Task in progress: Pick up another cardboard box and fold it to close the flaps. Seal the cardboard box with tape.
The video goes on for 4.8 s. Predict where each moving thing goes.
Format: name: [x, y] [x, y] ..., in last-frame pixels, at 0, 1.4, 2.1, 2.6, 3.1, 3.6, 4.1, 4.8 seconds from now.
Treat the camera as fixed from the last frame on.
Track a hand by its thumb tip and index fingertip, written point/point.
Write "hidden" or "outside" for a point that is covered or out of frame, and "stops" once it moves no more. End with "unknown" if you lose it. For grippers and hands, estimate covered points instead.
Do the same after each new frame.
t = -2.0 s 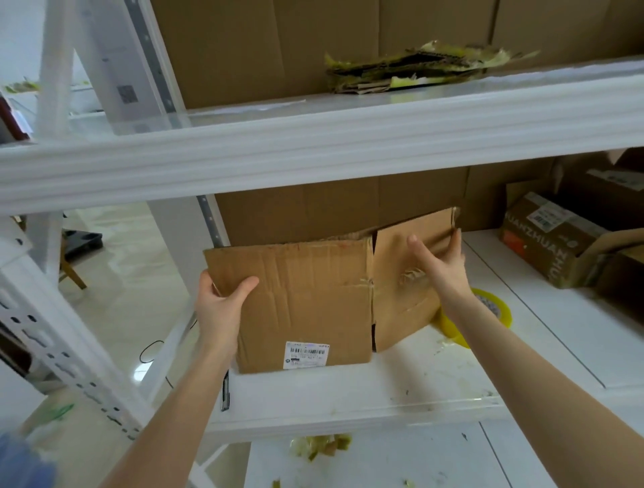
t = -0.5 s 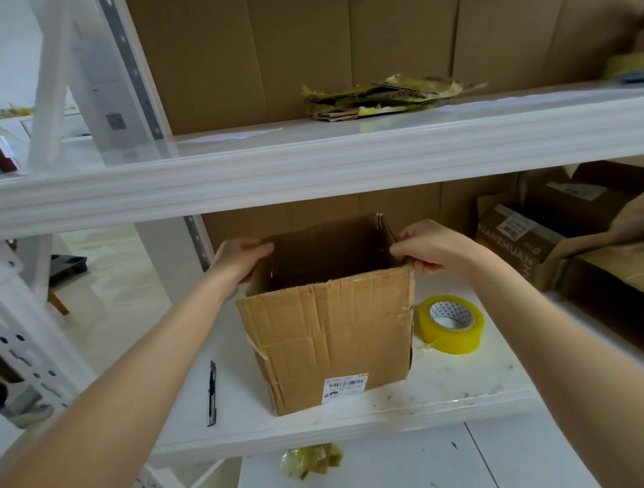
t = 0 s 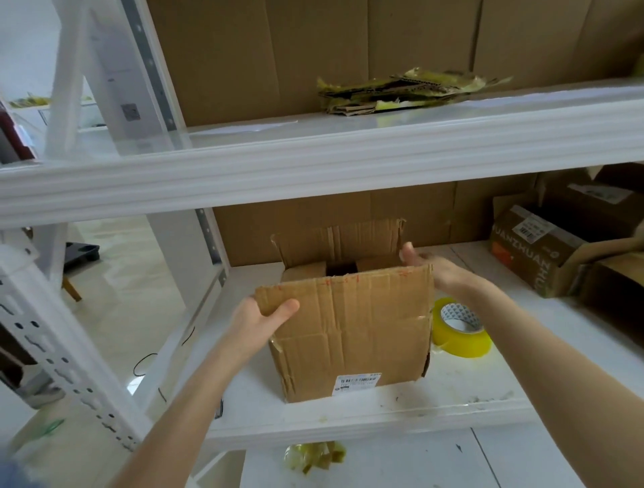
small brown cardboard box with white label: [347, 317] [351, 315] [353, 313] [358, 313] [362, 310] stops
yellow roll of packing tape: [462, 326] [462, 326] [462, 324] [432, 241] [349, 247] [340, 242] [342, 245] [341, 248]
left hand: [296, 297]/[290, 296] [336, 292]/[326, 277] [363, 321]/[347, 269] [361, 321]/[345, 268] [316, 236]/[314, 249] [273, 253]/[276, 262] [265, 279]/[266, 288] [282, 291]/[274, 276]
right hand: [399, 242]/[392, 272] [371, 280]/[382, 262] [467, 338]/[458, 320] [407, 201]/[401, 212] [311, 223]/[324, 229] [332, 240]/[334, 221] [312, 240]/[315, 220] [310, 241]/[310, 220]

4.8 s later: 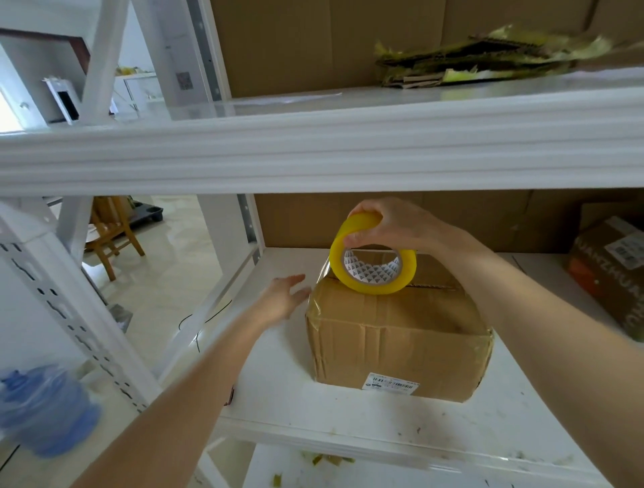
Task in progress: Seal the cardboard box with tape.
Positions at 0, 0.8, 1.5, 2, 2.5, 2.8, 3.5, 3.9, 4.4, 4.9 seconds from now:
small brown cardboard box with white label: [399, 328] [403, 327] [406, 327] [402, 323] [401, 324] [401, 325] [395, 320] [388, 309] [388, 306] [396, 305]
yellow roll of packing tape: [372, 255] [452, 252] [449, 255] [511, 255] [541, 261] [605, 281] [602, 349] [579, 335] [562, 347] [533, 357]
left hand: [307, 284]/[302, 266] [367, 310]/[346, 260] [409, 306]/[382, 267] [420, 306]/[400, 271] [462, 311]/[431, 268] [463, 313]/[429, 274] [500, 332]/[484, 277] [475, 309]/[479, 272] [467, 306]/[477, 271] [337, 324]/[331, 315]
right hand: [341, 237]/[345, 211] [413, 234]/[407, 203] [434, 250]/[440, 215] [488, 244]/[492, 203] [513, 257]/[520, 230] [558, 259]/[554, 231] [559, 328]/[547, 304] [527, 296]/[531, 294] [509, 304]/[499, 288] [486, 304]/[488, 306]

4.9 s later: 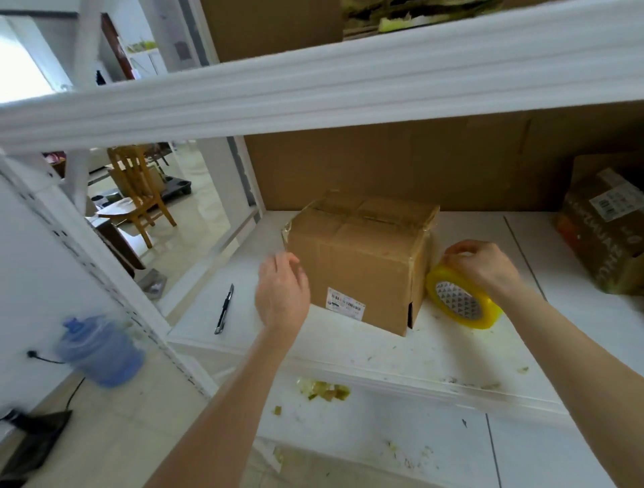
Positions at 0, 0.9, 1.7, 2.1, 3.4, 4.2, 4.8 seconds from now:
small brown cardboard box with white label: [362, 260] [362, 260] [362, 260] [362, 260] [361, 240] stops
yellow roll of packing tape: [463, 295] [465, 296] [488, 294] [489, 293] [506, 293] [561, 311] [564, 316]
slim black and silver utility knife: [224, 309] [353, 220] [445, 233] [443, 238] hidden [455, 314] [455, 314]
left hand: [297, 267]/[294, 261] [343, 235]/[342, 216] [426, 233]/[440, 220] [430, 237]/[436, 227] [407, 264]/[416, 259] [539, 267]/[541, 256] [516, 248]/[491, 258]
right hand: [441, 253]/[443, 255] [446, 253]/[447, 253] [472, 242]/[465, 248] [471, 243]/[464, 249] [494, 242]/[482, 246] [552, 263]/[547, 263] [519, 308]/[512, 287]

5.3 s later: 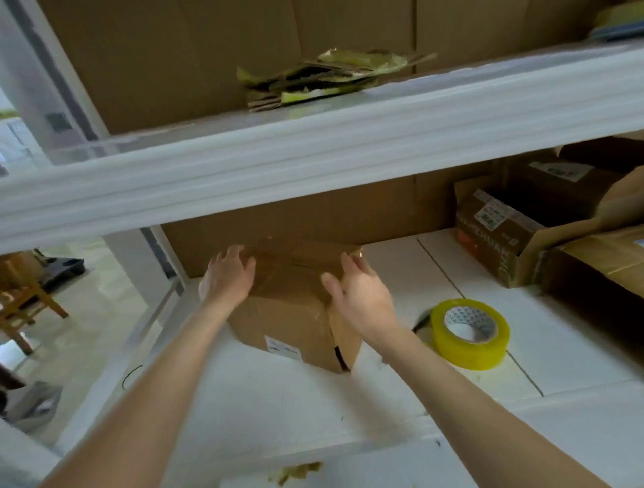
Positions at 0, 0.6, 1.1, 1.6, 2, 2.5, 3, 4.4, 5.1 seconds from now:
small brown cardboard box with white label: [294, 302] [293, 313] [295, 315] [290, 315] [305, 312] [305, 308] [304, 310] [297, 311] [297, 311]
yellow roll of packing tape: [470, 333] [470, 333] [470, 333] [470, 333] [470, 333] [466, 331] [427, 298] [349, 371] [390, 308]
left hand: [250, 252]/[242, 245] [261, 272]/[224, 269] [282, 283]/[289, 270] [270, 307]/[255, 315] [285, 311]/[274, 281] [304, 306]/[313, 280] [331, 290]/[318, 252] [218, 300]/[214, 313] [202, 300]/[203, 310]
right hand: [326, 273]/[342, 254] [310, 271]/[350, 256] [332, 267]/[354, 249] [317, 270]/[336, 257] [329, 300]/[337, 273] [417, 321]/[435, 303] [423, 295]/[428, 280] [356, 362]/[356, 365] [370, 294]/[369, 274]

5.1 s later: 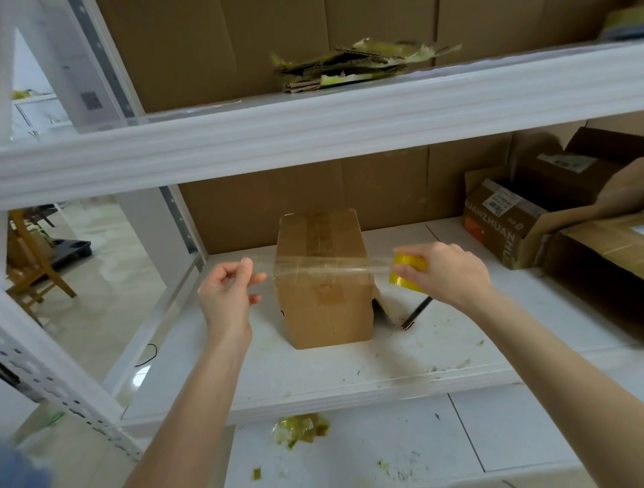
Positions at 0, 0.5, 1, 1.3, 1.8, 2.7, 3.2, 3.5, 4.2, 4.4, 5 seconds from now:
small brown cardboard box with white label: [325, 279] [325, 279] [325, 279] [319, 277] [320, 268] [323, 269] [324, 268] [332, 265] stops
yellow roll of packing tape: [411, 273] [398, 269] [387, 265] [379, 269] [389, 265] [411, 272] [424, 258] [430, 251] [432, 270] [432, 271] [428, 265]
slim black and silver utility knife: [418, 312] [418, 312] [418, 312] [418, 312] [418, 312] [418, 312] [418, 312] [425, 305] [374, 265] stops
left hand: [245, 259]/[247, 266] [252, 270]/[255, 280] [260, 268]/[266, 275] [265, 269]/[270, 277] [298, 252]/[310, 241] [357, 268]/[360, 253] [357, 266]/[357, 246] [417, 299]/[415, 294] [373, 282]/[374, 258] [374, 274]/[373, 251] [371, 283]/[372, 267]
right hand: [393, 259]/[391, 244] [387, 251]/[394, 256] [383, 252]/[382, 252] [369, 257]/[370, 258] [373, 249]/[375, 249] [393, 259]/[387, 250] [398, 247]/[392, 244] [393, 234]/[389, 236] [395, 244]/[394, 248] [398, 243]/[395, 250] [396, 237]/[391, 244]

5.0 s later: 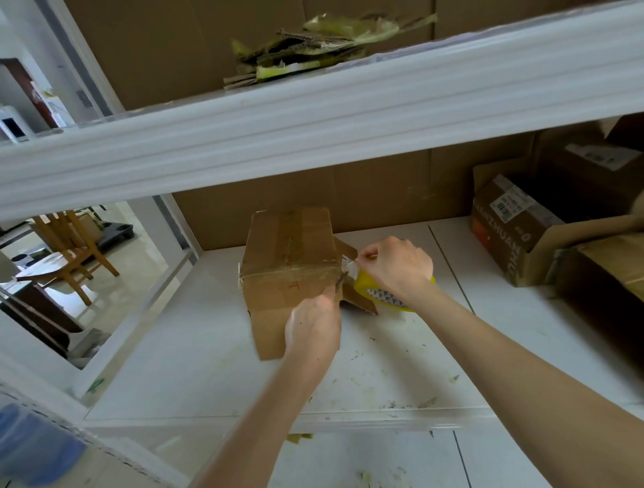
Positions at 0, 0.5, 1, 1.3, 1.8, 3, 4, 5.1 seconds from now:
small brown cardboard box with white label: [292, 279] [292, 279] [291, 277] [292, 278] [276, 276] [277, 279] [258, 283] [268, 312]
yellow roll of packing tape: [387, 289] [402, 307] [401, 302] [408, 284] [434, 289] [447, 319] [429, 329] [429, 329]
slim black and silver utility knife: [340, 283] [350, 310] [360, 338] stops
left hand: [326, 303]/[333, 283] [340, 311]/[348, 292] [338, 273]/[344, 252] [339, 284]/[341, 281] [328, 275]/[324, 235] [366, 296]/[369, 290] [240, 274]/[224, 252] [223, 324]/[228, 309]
right hand: [364, 250]/[360, 256] [372, 269]/[371, 274] [377, 262]/[371, 267] [376, 260]/[374, 266] [413, 256]/[408, 265] [413, 325]/[410, 308] [282, 286]/[316, 266] [308, 307]/[322, 322]

